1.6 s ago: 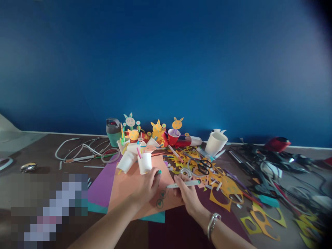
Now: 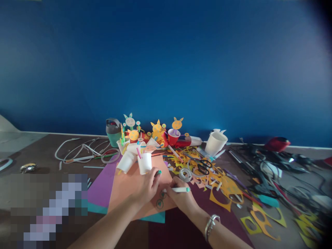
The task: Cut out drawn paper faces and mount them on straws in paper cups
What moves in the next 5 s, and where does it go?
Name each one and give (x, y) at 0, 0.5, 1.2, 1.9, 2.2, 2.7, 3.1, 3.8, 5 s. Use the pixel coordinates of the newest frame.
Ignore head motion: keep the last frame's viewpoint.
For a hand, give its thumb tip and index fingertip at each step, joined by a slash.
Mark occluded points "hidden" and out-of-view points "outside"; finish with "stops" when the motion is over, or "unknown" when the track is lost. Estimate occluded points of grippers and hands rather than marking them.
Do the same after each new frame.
white marker with teal end: (177, 190) (186, 181) (192, 177) (190, 185) (187, 187) stops
teal marker cap: (159, 172) (160, 174) (166, 181) (165, 178) stops
left hand: (159, 175)/(161, 178) (161, 176)/(163, 176) (164, 185)/(166, 185) (163, 182)/(166, 183) stops
right hand: (168, 187)/(173, 191) (179, 173)/(182, 182) (182, 172)/(185, 179) (177, 182)/(182, 186) (175, 183)/(181, 188) (174, 183)/(180, 187) (176, 184)/(180, 187) (174, 185)/(180, 189) (176, 185)/(180, 188)

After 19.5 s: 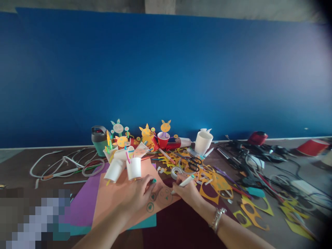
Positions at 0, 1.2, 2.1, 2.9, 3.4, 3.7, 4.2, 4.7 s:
white marker with teal end: (184, 183) (183, 185) (177, 190) (176, 192) (181, 185) (185, 180) (178, 192) (181, 184)
right hand: (174, 184)/(180, 187) (174, 187)/(180, 189) (166, 194)/(172, 194) (168, 196)/(172, 194) (169, 186)/(176, 188) (174, 178)/(180, 182) (167, 196)/(172, 196) (170, 181)/(175, 184)

